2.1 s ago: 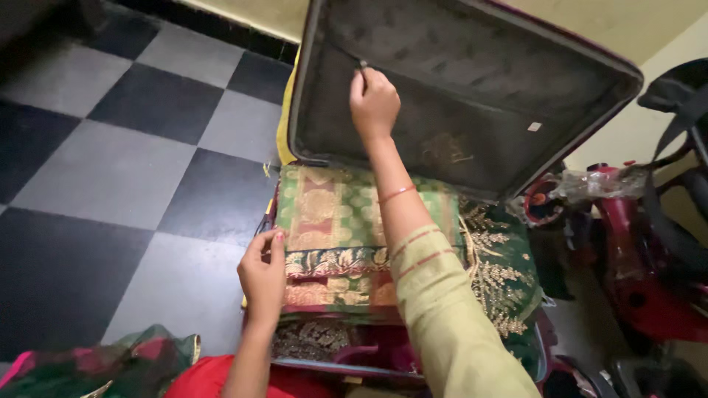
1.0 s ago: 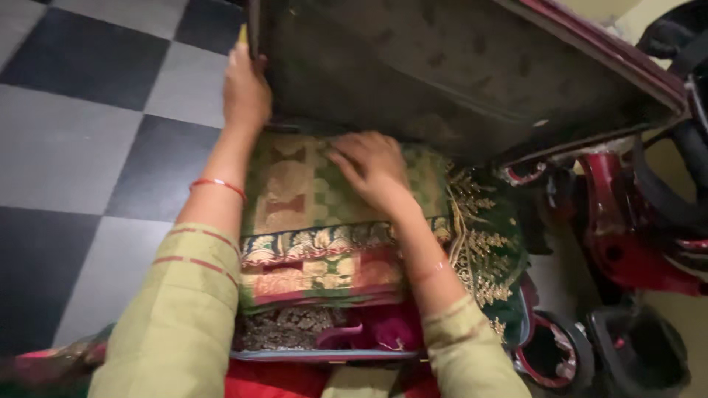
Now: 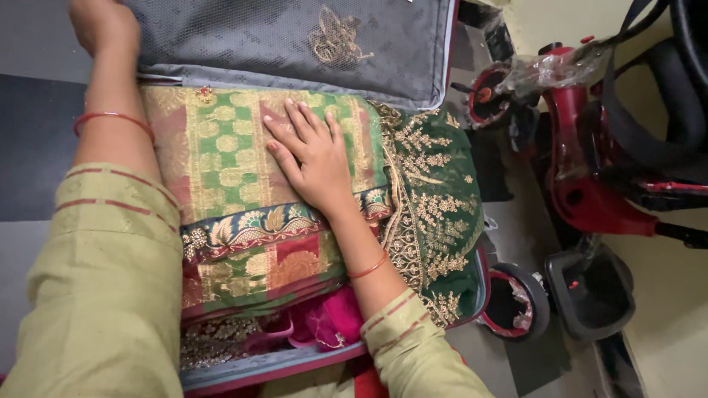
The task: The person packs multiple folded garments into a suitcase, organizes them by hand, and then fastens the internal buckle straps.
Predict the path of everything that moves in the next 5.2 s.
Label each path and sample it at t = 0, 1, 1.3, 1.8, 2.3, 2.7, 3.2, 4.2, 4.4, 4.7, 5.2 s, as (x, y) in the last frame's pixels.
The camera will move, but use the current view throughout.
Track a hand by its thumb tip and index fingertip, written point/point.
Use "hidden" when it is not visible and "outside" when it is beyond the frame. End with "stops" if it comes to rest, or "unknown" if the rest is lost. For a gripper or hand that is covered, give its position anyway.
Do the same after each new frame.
maroon suitcase lid with gray lining: (299, 35) (372, 274) stops
right hand: (271, 146)/(268, 119) (264, 310)/(276, 272) (260, 328)/(276, 331) (256, 316)/(269, 306) (262, 318)/(272, 307) outside outside outside outside outside outside

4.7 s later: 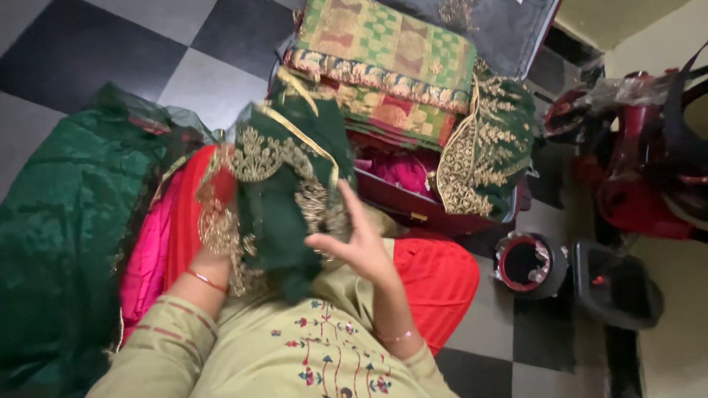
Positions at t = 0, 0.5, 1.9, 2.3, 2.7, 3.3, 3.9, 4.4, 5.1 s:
green net scarf with gold embroidery: (282, 193) (251, 197) (325, 212) (340, 204) (336, 212) (378, 216) (363, 229) (375, 216) (415, 216)
left hand: (252, 159)/(263, 162) (117, 201)/(109, 177) (213, 155)/(192, 120) (202, 173)/(180, 137) (165, 241)/(149, 263) (332, 242)/(341, 187) (241, 233)/(232, 217) (304, 225)/(283, 206) (458, 248)/(474, 234)
right hand: (311, 242)/(342, 181) (249, 243)/(246, 241) (466, 200)/(461, 194) (485, 202)/(481, 199) (484, 205)/(466, 199) (484, 220)/(466, 215) (476, 225)/(461, 218) (482, 224)/(467, 218) (448, 257)/(444, 246)

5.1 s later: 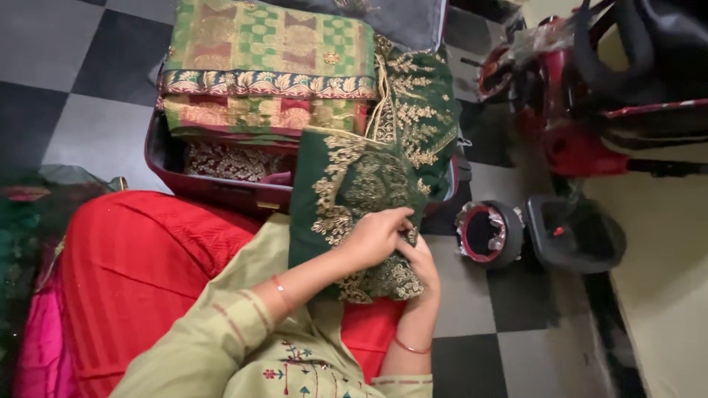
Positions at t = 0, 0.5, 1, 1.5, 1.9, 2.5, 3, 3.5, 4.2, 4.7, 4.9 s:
green net scarf with gold embroidery: (356, 205) (428, 175) (309, 151) (292, 141) (284, 131) (276, 164) (256, 169) (252, 169) (255, 164) (265, 171) (254, 161)
left hand: (399, 228)/(412, 210) (280, 217)/(269, 186) (258, 222)/(264, 199) (254, 152)/(199, 85) (243, 146)/(237, 97) (222, 173)/(224, 163) (211, 169)/(217, 162) (221, 173)/(245, 147) (210, 161)/(228, 139) (229, 184)/(231, 156) (215, 167)/(208, 155)
right hand: (399, 237)/(394, 226) (469, 205)/(466, 190) (301, 190)/(297, 179) (294, 183)/(277, 191) (330, 189)/(320, 135) (322, 181)/(314, 173) (304, 179)/(300, 165) (291, 197)/(271, 146) (297, 181)/(309, 148) (294, 194)/(312, 157) (296, 181)/(314, 154)

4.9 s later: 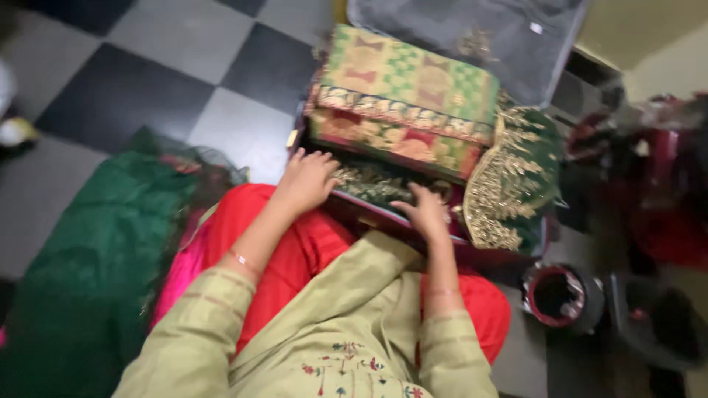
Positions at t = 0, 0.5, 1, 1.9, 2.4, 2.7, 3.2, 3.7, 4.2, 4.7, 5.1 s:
green net scarf with gold embroidery: (365, 179) (345, 183) stops
plain green satin garment: (94, 260) (94, 260) (119, 265) (113, 285) (114, 233) (413, 209) (448, 249) (485, 278) (440, 285) (429, 286) (549, 246)
left hand: (337, 178)/(332, 166) (76, 296)/(41, 283) (74, 263)/(41, 259) (58, 262)/(69, 261) (1, 272)/(5, 206) (320, 242)/(343, 210) (390, 280)/(404, 230) (417, 304)/(430, 275) (400, 287)/(410, 265) (403, 262)/(404, 251) (386, 287)/(375, 254)
right hand: (393, 205)/(413, 184) (376, 217)/(382, 203) (375, 212)/(375, 205) (377, 216)/(377, 207) (403, 251)/(385, 209) (529, 144)/(518, 52) (532, 208)/(528, 178) outside/(656, 229) (502, 344)/(498, 283) (475, 307)/(477, 271) (613, 299)/(604, 258)

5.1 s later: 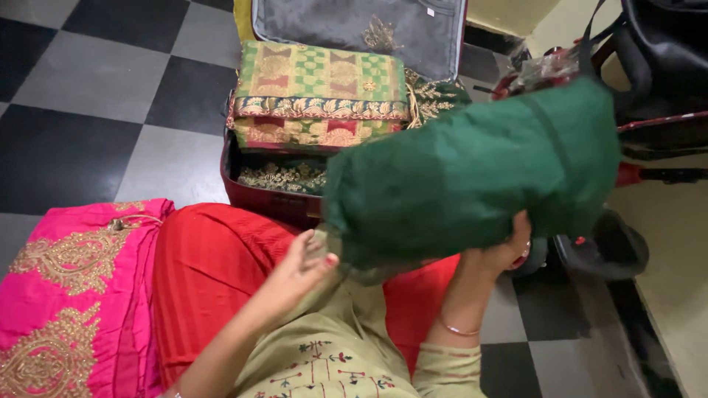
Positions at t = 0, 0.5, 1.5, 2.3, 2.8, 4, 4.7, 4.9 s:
plain green satin garment: (465, 182) (432, 281) (410, 168) (403, 177) (406, 170) (381, 163) stops
left hand: (326, 256)/(316, 231) (387, 307)/(390, 279) (331, 181)/(338, 175) (375, 222)/(385, 146) (355, 200)/(387, 151) (353, 77)/(333, 48) (316, 96)/(304, 80) (313, 121)/(306, 97)
right hand: (523, 212)/(512, 180) (492, 306)/(479, 276) (470, 200)/(518, 200) (429, 190)/(441, 157) (438, 217)/(455, 159) (438, 104)/(451, 96) (417, 130)/(425, 116) (403, 81)/(411, 63)

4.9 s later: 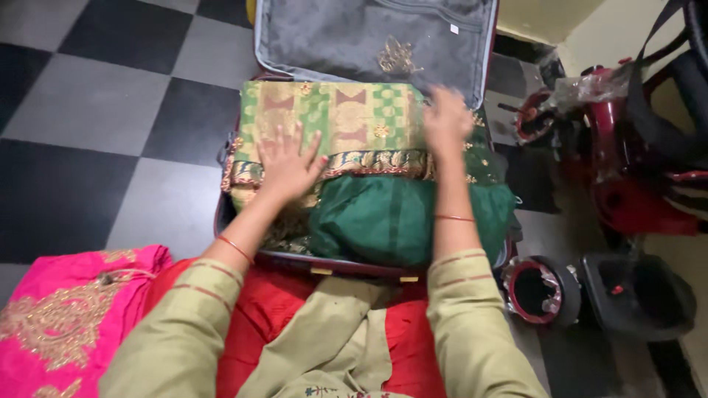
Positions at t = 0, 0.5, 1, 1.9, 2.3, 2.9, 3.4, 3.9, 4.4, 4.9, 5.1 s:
pink garment with gold embroidery: (72, 321) (72, 321) (72, 321) (72, 321) (102, 343) (96, 336) outside (281, 259) (249, 294) (232, 281) (235, 286)
left hand: (325, 158)/(318, 131) (324, 185)/(311, 145) (274, 209)/(266, 191) outside outside outside/(48, 390) outside outside/(258, 381) (88, 391)/(140, 323) (288, 311)/(271, 251) (192, 285)/(137, 241)
right hand: (423, 112)/(432, 92) (362, 128)/(382, 107) (368, 148)/(383, 123) (314, 253)/(312, 229) (315, 249)/(316, 227) (316, 249)/(315, 226) (307, 253)/(308, 235) (310, 247)/(258, 241) (380, 236)/(339, 225) (349, 249)/(338, 229) (350, 229)/(356, 211)

